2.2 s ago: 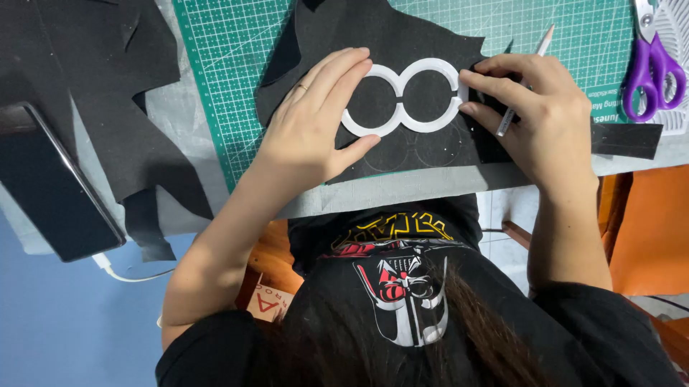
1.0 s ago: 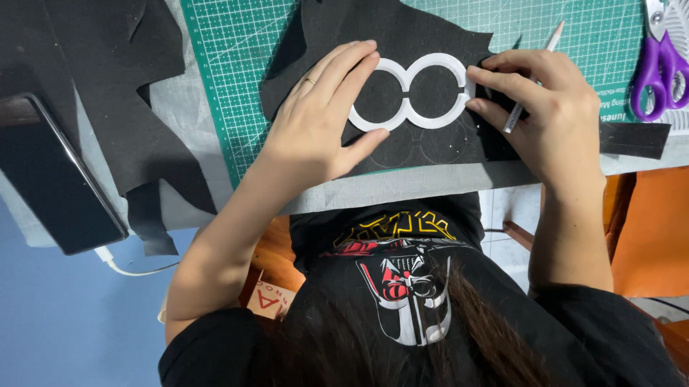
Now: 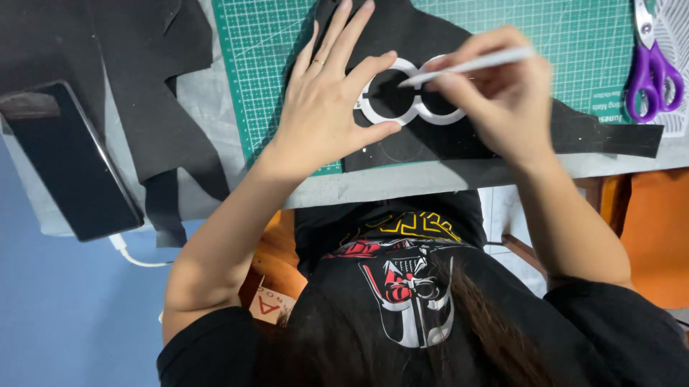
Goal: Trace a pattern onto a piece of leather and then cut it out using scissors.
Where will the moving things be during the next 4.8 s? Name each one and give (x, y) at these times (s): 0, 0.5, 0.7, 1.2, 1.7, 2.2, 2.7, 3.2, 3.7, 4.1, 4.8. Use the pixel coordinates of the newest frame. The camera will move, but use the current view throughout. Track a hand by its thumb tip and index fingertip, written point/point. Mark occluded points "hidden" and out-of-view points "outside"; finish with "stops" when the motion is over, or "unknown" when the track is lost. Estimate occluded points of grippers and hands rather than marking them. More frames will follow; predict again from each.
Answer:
white pencil: (468, 67) (415, 76) (414, 76) (438, 88) (450, 111) (442, 94) (409, 87) (410, 86) (415, 90) (434, 46) (426, 66)
right hand: (439, 83)/(462, 59) (386, 76)/(416, 69) (385, 78)/(414, 68) (417, 75)/(431, 79) (431, 91)/(447, 99) (419, 74)/(436, 80) (384, 79)/(409, 79) (384, 82)/(412, 78) (394, 91)/(418, 83) (416, 78)/(427, 60) (407, 89)/(422, 76)

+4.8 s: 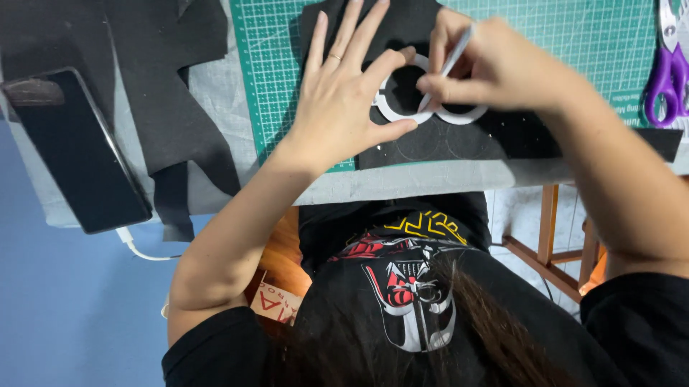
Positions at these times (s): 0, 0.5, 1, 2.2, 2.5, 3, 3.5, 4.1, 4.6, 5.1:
white pencil: (447, 67) (429, 70) (430, 71) (513, 78) (509, 78) (554, 61) (489, 71) (487, 72) (508, 98) (512, 109)
left hand: (408, 120)/(409, 61) (412, 118)/(405, 60) (410, 115)/(401, 67) (433, 117)/(431, 49) (449, 118)/(460, 54) (444, 118)/(463, 50) (442, 118)/(459, 51) stops
right hand: (426, 89)/(442, 76) (399, 76)/(430, 63) (402, 75)/(431, 66) (465, 115)/(475, 60) (462, 110)/(471, 58) (533, 56)/(527, 36) (458, 74)/(486, 66) (456, 71)/(487, 64) (490, 78)/(507, 88) (492, 87)/(513, 99)

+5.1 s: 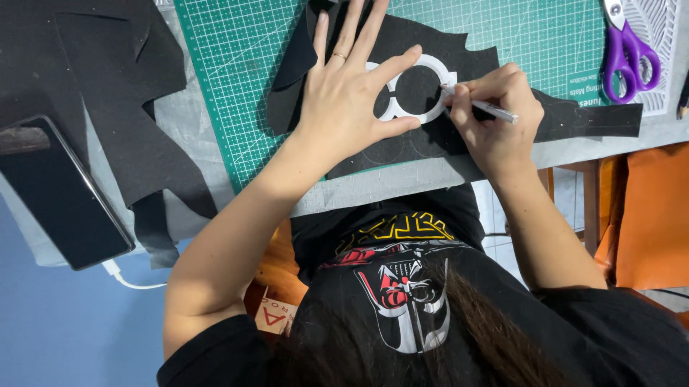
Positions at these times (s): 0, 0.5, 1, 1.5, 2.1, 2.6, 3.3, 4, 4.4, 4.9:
white pencil: (479, 104) (447, 83) (441, 83) (441, 86) (458, 42) (461, 38) (462, 40) (440, 76) (439, 76) (444, 82)
right hand: (458, 84)/(478, 94) (426, 67)/(442, 72) (414, 82)/(441, 77) (411, 85)/(440, 79) (439, 75)/(450, 63) (446, 64)/(453, 54) (447, 61)/(456, 54) (411, 83)/(436, 73) (410, 80)/(437, 70) (419, 88)/(443, 81)

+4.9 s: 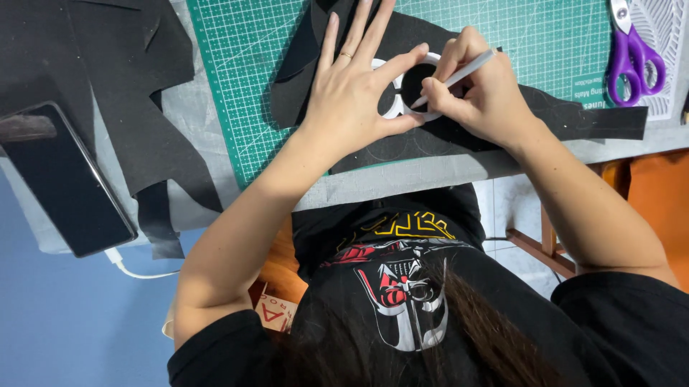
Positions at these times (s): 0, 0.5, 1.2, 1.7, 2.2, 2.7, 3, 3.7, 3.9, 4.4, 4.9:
white double-ring template: (397, 90) (382, 72) (356, 42) stops
white pencil: (452, 78) (529, 51) (533, 37) (459, 84) (457, 83) (463, 83) (463, 88) (471, 82) (544, 49) (513, 47) (510, 50)
black leather piece with traced circles: (426, 100) (433, 87) (441, 70) stops
right hand: (426, 85)/(451, 77) (509, 37)/(529, 31) (504, 32)/(533, 27) (434, 69)/(458, 73) (435, 70)/(457, 73) (439, 68)/(463, 71) (441, 73)/(463, 77) (450, 64)/(473, 69) (519, 28)/(542, 31) (489, 30)/(516, 36) (487, 31)/(514, 36)

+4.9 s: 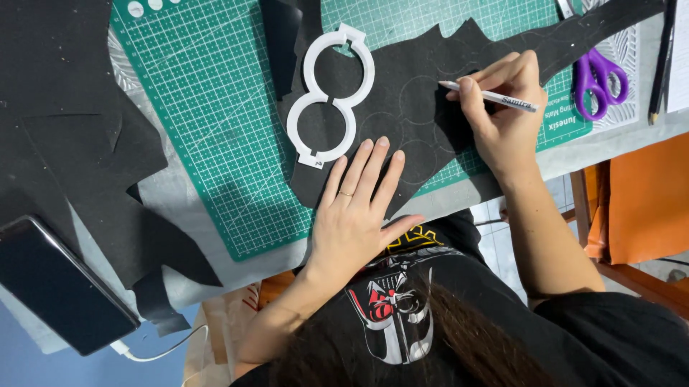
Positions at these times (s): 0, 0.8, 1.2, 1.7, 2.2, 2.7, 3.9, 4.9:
white double-ring template: (329, 99) (329, 99) (329, 99) (329, 99) (329, 99) (329, 99) (346, 98) (337, 123)
white pencil: (488, 96) (491, 100) (531, 82) (420, 160) (406, 164) (411, 162) (432, 74) (413, 53)
left hand: (424, 217)/(399, 152) (423, 214)/(399, 151) (419, 226)/(392, 166) (397, 239)/(366, 178) (396, 239)/(365, 181) (396, 239)/(363, 180) (404, 243)/(381, 188) (415, 237)/(397, 197)
right hand: (462, 77)/(490, 83) (467, 78)/(492, 88) (510, 61)/(535, 66) (391, 148)/(415, 150) (377, 151)/(400, 156) (380, 149)/(404, 156) (400, 83)/(365, 41) (393, 82)/(367, 57)

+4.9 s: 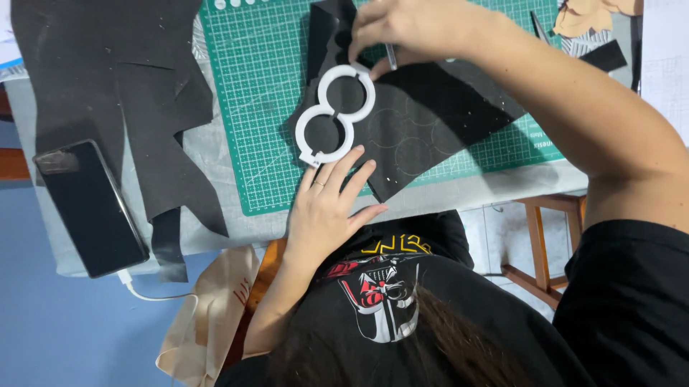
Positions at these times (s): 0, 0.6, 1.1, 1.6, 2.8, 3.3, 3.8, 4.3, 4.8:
black leather piece with traced circles: (416, 116) (416, 116) (416, 116) (385, 112) (318, 95) (346, 75) (357, 83) stops
purple-handled scissors: (544, 38) (544, 38) (544, 38) (544, 38) (501, 172) (426, 165) (445, 160) (456, 154) (401, 210)
left hand: (388, 203)/(371, 161) (384, 205)/(369, 162) (381, 207)/(376, 165) (375, 197)/(372, 168) (229, 93)/(234, 102) (308, 158)/(319, 161) (385, 168)/(380, 142) (389, 164)/(373, 125) (391, 163)/(361, 113)

